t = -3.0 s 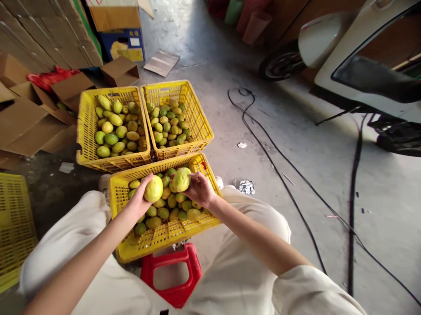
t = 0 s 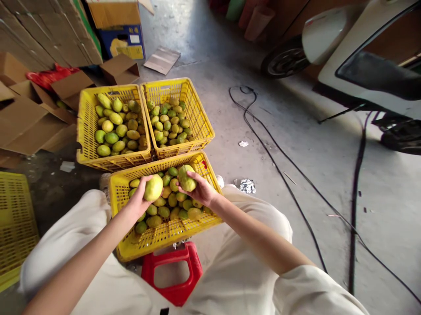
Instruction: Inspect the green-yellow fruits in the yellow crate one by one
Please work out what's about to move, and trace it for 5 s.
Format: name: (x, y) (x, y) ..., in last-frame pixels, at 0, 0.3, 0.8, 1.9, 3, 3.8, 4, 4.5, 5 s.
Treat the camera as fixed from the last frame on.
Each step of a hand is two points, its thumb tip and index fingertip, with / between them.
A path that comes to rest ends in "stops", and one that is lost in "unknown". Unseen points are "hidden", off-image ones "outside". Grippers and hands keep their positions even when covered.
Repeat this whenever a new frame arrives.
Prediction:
smooth yellow-green lemon: (153, 188) (153, 190) (154, 188) (155, 185) (156, 191) (150, 189) (151, 193) (152, 194) (109, 128)
mottled green-yellow lemon: (186, 179) (183, 179) (185, 181) (183, 183) (184, 188) (185, 194) (187, 185) hidden hidden
left hand: (151, 177)/(156, 177) (150, 179)/(156, 179) (160, 180)/(159, 178) (159, 181)/(156, 177) (158, 181)/(158, 181) (149, 178)/(154, 181) (152, 181)/(153, 185) (150, 182)/(153, 183) (76, 154)/(100, 138)
right hand: (183, 172)/(181, 172) (185, 173)/(181, 172) (181, 174)/(180, 173) (183, 176)/(181, 175) (182, 175)/(179, 178) (188, 180)/(182, 184) (192, 173)/(185, 174) (207, 155)/(196, 150) (208, 155)/(194, 153)

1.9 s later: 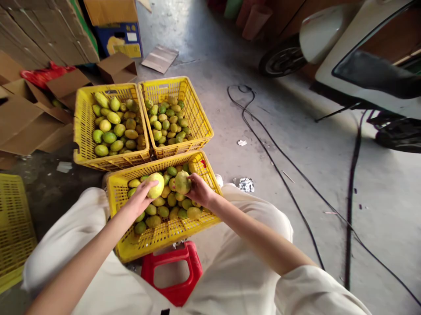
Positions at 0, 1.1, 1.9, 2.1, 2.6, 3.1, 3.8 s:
smooth yellow-green lemon: (155, 186) (155, 191) (149, 189) (151, 193) (152, 194) (106, 128) (106, 128)
mottled green-yellow lemon: (183, 183) (184, 187) (185, 194) (186, 184) hidden hidden hidden
left hand: (159, 181)/(155, 177) (157, 181)/(158, 181) (148, 178)/(153, 181) (151, 181)/(152, 185) (149, 182)/(153, 183) (73, 154)/(97, 138) (155, 186)/(151, 182)
right hand: (182, 176)/(181, 175) (181, 175)/(178, 177) (187, 180)/(181, 184) (191, 172)/(185, 174) (207, 155)/(195, 149) (208, 155)/(194, 152) (212, 158)/(199, 154)

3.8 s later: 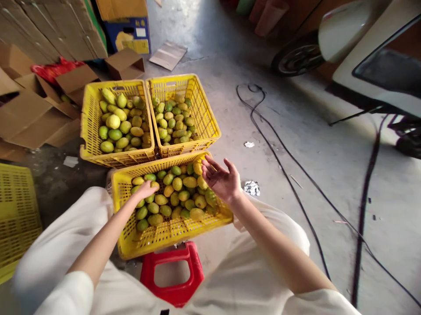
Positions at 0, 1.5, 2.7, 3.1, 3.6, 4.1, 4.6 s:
large bumpy yellow lemon: hidden (148, 180) (149, 222) (153, 213) stops
dark green lemon: hidden (179, 181) (194, 211) (204, 208) (194, 207) (208, 198) (201, 201)
left hand: (159, 185)/(155, 181) (147, 184)/(143, 183) (147, 217)/(146, 201) (147, 207)/(151, 193) (156, 205)/(156, 198) (155, 203)/(155, 198) (145, 194)/(158, 197)
right hand: (220, 159)/(207, 155) (178, 183)/(176, 186) (192, 212)/(186, 195) (209, 196)/(197, 199) (197, 194)/(188, 198) (211, 185)/(197, 194) (204, 191)/(197, 191)

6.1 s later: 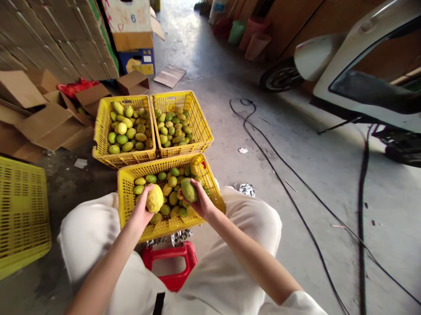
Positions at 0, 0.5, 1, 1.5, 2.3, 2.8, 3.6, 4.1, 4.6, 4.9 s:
dark green lemon: (189, 190) (188, 189) (184, 193) (185, 194) (187, 192) (185, 195) stops
left hand: (153, 187)/(152, 186) (157, 187)/(161, 187) (157, 186)/(161, 187) (162, 189)/(162, 187) (163, 189)/(166, 188) (156, 188)/(161, 187) (161, 188)/(163, 188) (159, 186)/(161, 187) (155, 185)/(158, 184) (154, 186)/(159, 184)
right hand: (188, 179)/(187, 183) (186, 182)/(187, 178) (185, 183)/(183, 184) (185, 183)/(180, 187) (186, 182)/(186, 185) (181, 187)/(182, 187) (179, 187)/(180, 190) (186, 184)/(182, 188) (185, 184)/(188, 187) (186, 183)/(184, 187)

